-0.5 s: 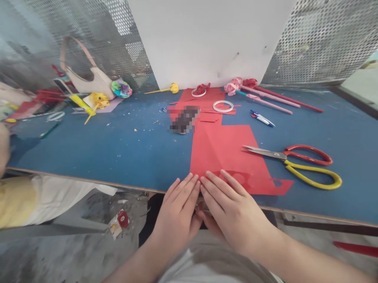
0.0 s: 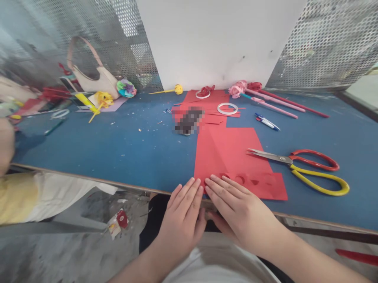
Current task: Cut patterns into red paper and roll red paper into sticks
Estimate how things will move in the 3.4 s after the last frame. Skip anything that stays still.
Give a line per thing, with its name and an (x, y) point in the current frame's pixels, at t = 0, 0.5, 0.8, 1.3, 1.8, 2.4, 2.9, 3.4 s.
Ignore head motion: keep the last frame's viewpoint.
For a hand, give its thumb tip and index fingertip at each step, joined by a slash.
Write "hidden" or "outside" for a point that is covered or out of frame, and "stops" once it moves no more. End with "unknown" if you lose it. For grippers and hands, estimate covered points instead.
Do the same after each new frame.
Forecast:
red paper sheet with cut-out holes: (232, 161) (233, 161) (232, 161) (234, 161) (233, 163) (235, 161) (240, 167) (244, 164)
left hand: (199, 208)/(204, 188) (197, 207)/(204, 189) (196, 206)/(205, 190) (194, 204)/(205, 189) (201, 208)/(204, 189) (218, 213)/(228, 196) (204, 197)/(203, 189) (212, 182)/(217, 175)
right hand: (214, 208)/(204, 190) (214, 211)/(208, 191) (223, 212)/(215, 191) (241, 218)/(231, 196) (276, 217)/(273, 201) (241, 223)/(237, 194) (311, 182)/(302, 166) (307, 173)/(305, 154)

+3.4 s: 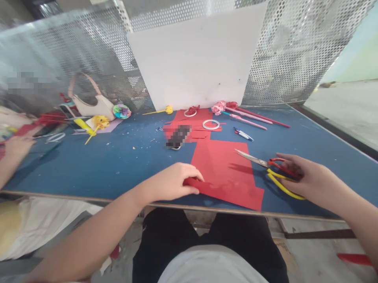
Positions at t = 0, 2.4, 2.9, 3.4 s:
red paper sheet with cut-out holes: (223, 171) (228, 125) (237, 105) (241, 101)
scissors with red and yellow handles: (270, 167) (267, 123) (284, 117) (278, 120)
left hand: (198, 190)/(203, 183) (185, 136)/(180, 132) (180, 125)/(206, 132) (210, 149)/(206, 149)
right hand: (278, 176)/(275, 159) (247, 132)/(253, 124) (255, 126)/(276, 120) (250, 128)/(268, 122)

